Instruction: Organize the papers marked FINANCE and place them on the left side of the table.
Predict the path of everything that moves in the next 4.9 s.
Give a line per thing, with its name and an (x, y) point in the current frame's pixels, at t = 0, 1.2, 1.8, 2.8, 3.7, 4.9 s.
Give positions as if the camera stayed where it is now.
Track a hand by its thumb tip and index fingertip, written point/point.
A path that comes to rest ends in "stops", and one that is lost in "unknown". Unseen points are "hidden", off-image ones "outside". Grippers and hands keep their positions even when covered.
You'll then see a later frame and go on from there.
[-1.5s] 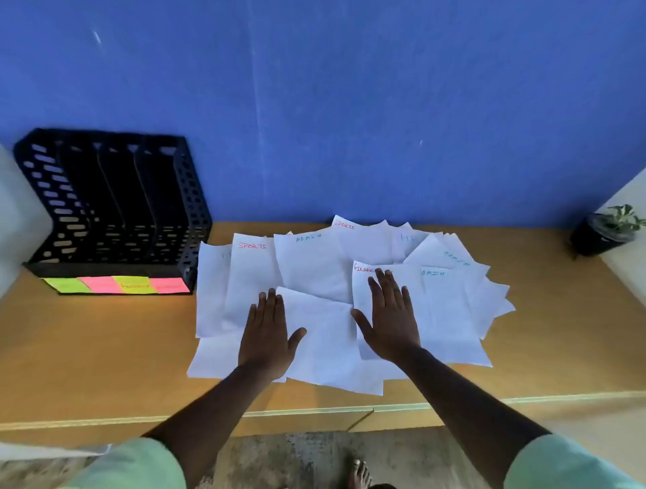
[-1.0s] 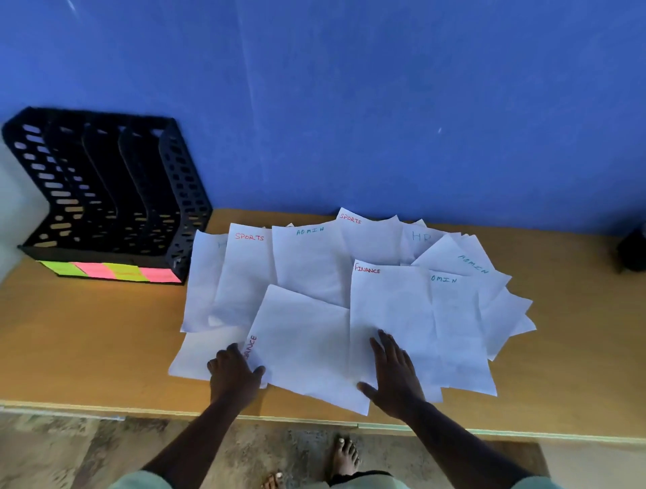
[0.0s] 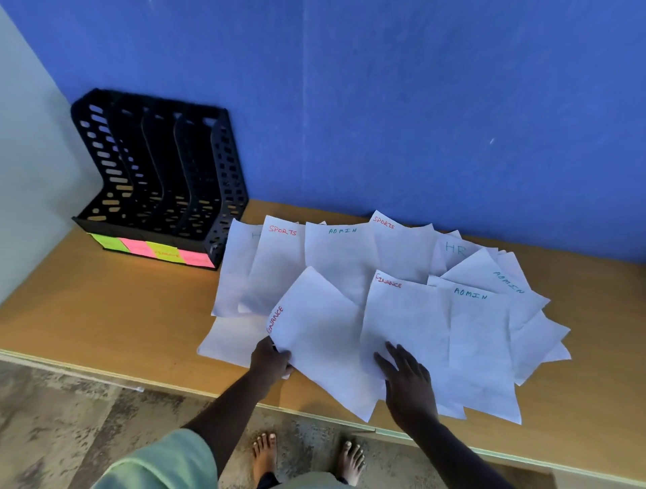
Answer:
white FINANCE papers: (406, 331) (318, 344) (321, 332) (335, 285) (238, 317) (146, 319)
white FINANCE sheet: (321, 338) (315, 416) (316, 405) hidden hidden hidden
left hand: (282, 359)/(286, 352) (281, 347)/(285, 338) (281, 328)/(288, 318) (301, 297)/(296, 276) (181, 319)/(186, 316) (174, 301)/(170, 288)
right hand: (390, 389)/(373, 360) (382, 359)/(393, 338) (397, 342)/(409, 331) (368, 306)/(371, 291) (277, 320)/(274, 320) (239, 299)/(255, 286)

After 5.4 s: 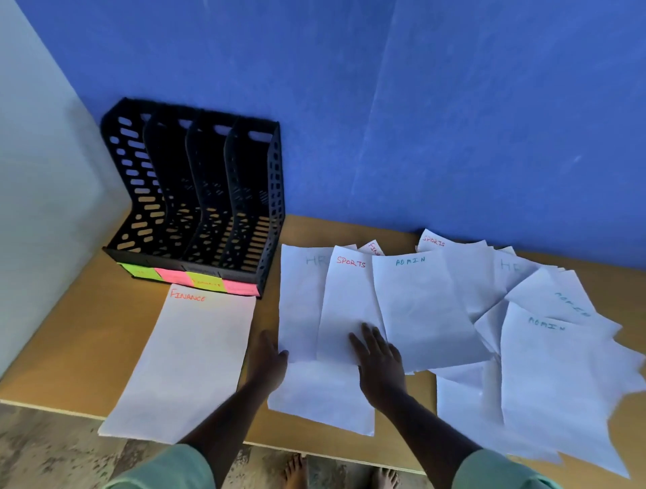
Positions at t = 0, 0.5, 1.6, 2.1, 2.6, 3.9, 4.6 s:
white SPORTS papers: (348, 305) (403, 312) (388, 313) (382, 316) (383, 301) (389, 345) (435, 332)
white SPORTS sheet: (466, 272) (466, 272) (487, 265) (476, 265) (473, 246) hidden hidden
white HR papers: (301, 300) (350, 320) (331, 309) stops
white ADMIN sheet: (426, 311) (482, 337) (478, 340) stops
left hand: (285, 352)/(278, 337) (308, 362)/(293, 341) (352, 326)/(350, 318) (347, 329)/(346, 323) (351, 314)/(346, 301) (346, 341)/(356, 339) (388, 335)/(387, 316)
right hand: (368, 362)/(355, 332) (421, 370)/(410, 345) (443, 259)/(451, 256) (444, 258)/(442, 261) (468, 220)/(470, 234) (419, 347)/(436, 343) (443, 356)/(451, 348)

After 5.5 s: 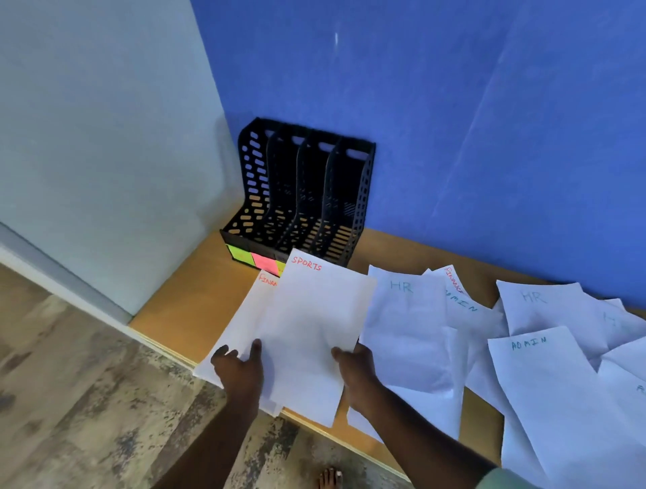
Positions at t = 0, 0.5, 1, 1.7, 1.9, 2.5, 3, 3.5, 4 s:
white FINANCE papers: (244, 333) (244, 333) (266, 339) (271, 341) (270, 342) (266, 344) (267, 340) (261, 336) (257, 335)
white SPORTS papers: (308, 333) (226, 324) (200, 311) (188, 310) (184, 310) (184, 310) (184, 310) (184, 301) (185, 302)
left hand: (258, 342)/(231, 348) (181, 350)/(161, 359) (150, 337)/(131, 347) (152, 347)/(144, 376) (193, 363)/(206, 373) (218, 380)/(218, 382) (194, 364)/(203, 368) (175, 343)/(189, 360) (196, 359)/(202, 379)
right hand: (333, 349)/(340, 338) (261, 340)/(266, 335) (253, 379)/(254, 339) (261, 380)/(264, 341) (256, 378)/(259, 339) (260, 357)/(273, 331) (286, 347)/(308, 341) (278, 351)/(303, 342) (281, 349)/(302, 342)

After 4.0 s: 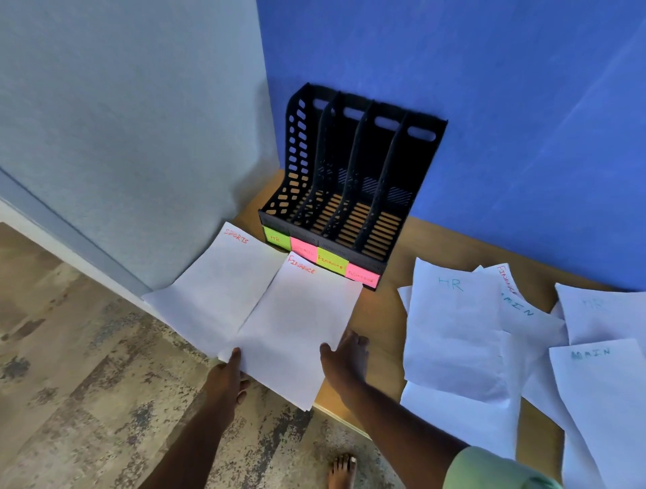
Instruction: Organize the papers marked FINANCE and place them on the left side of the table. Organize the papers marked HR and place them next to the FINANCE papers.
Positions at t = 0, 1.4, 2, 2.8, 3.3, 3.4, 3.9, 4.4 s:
white FINANCE papers: (293, 325) (273, 314) stops
white HR papers: (456, 329) (470, 344) (483, 389) (473, 392) (496, 365) (497, 355) (520, 327) (532, 354)
white HR sheet: (604, 315) (604, 315) (604, 315) (604, 315) (593, 338) (585, 339) (597, 301) (605, 308)
white ADMIN sheet: (606, 408) (606, 408) (609, 416) outside outside stops
left hand: (235, 349)/(240, 370) (461, 353)/(451, 362) (486, 404)/(471, 364) (475, 387)/(462, 371) (508, 348)/(491, 336) (506, 335)/(493, 331) (534, 315)/(524, 308) (545, 341)/(534, 329)
right hand: (327, 345)/(346, 338) (504, 412)/(494, 386) outside/(636, 443) outside outside outside outside/(639, 325) (631, 367)/(607, 352)

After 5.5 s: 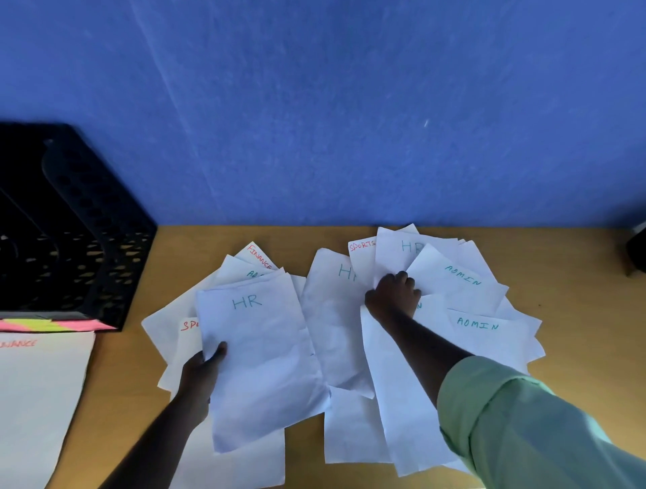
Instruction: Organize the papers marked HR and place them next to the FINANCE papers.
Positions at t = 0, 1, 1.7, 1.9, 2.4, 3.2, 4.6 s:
white HR papers: (260, 358) (254, 358) (224, 392) (227, 391) (228, 393) (236, 366) (259, 356)
white HR sheet: (399, 257) (241, 353) hidden hidden hidden hidden hidden
creased white HR sheet: (338, 313) (338, 313) (330, 304) (339, 294) (248, 320) (246, 345) hidden
left hand: (232, 347)/(227, 344) (220, 360)/(221, 358) (170, 405)/(175, 396) (174, 407)/(178, 397) (180, 376)/(192, 372) (203, 376)/(202, 352) (217, 361)/(190, 342)
right hand: (378, 291)/(387, 288) (226, 367)/(226, 367) (312, 352)/(330, 319) (339, 329)/(341, 324) (246, 387)/(246, 377) (265, 359)/(280, 341) (282, 354)/(305, 336)

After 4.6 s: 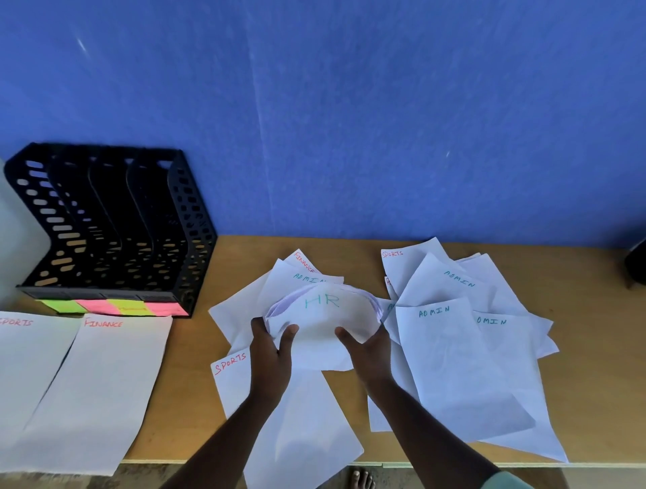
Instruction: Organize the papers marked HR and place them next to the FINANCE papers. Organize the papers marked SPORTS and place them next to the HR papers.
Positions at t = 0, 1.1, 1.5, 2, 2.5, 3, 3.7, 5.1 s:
white HR papers: (323, 325) (379, 326) (394, 302) (318, 332) (214, 389) (202, 388) (197, 384) (197, 384)
white SPORTS sheet: (293, 418) (290, 350) (350, 390) (335, 372) (335, 372) (335, 372) (350, 382) (296, 344)
white ADMIN sheet: (295, 278) (304, 273) (335, 283) (367, 293) (367, 293) (367, 293) (367, 293) (408, 315)
white FINANCE sheet: (240, 308) (243, 291) (299, 307) (352, 265) stops
left hand: (295, 322)/(274, 308) (294, 351)/(270, 314) (333, 363)/(321, 334) (262, 344)/(274, 353) (165, 392)/(166, 391) (160, 384)/(162, 375) (303, 387)/(295, 366) (254, 350)/(261, 351)
right hand: (338, 328)/(356, 315) (398, 334)/(401, 336) (412, 313)/(418, 311) (338, 329)/(341, 323) (255, 380)/(252, 371) (243, 367)/(252, 359) (325, 389)/(349, 358) (375, 350)/(388, 337)

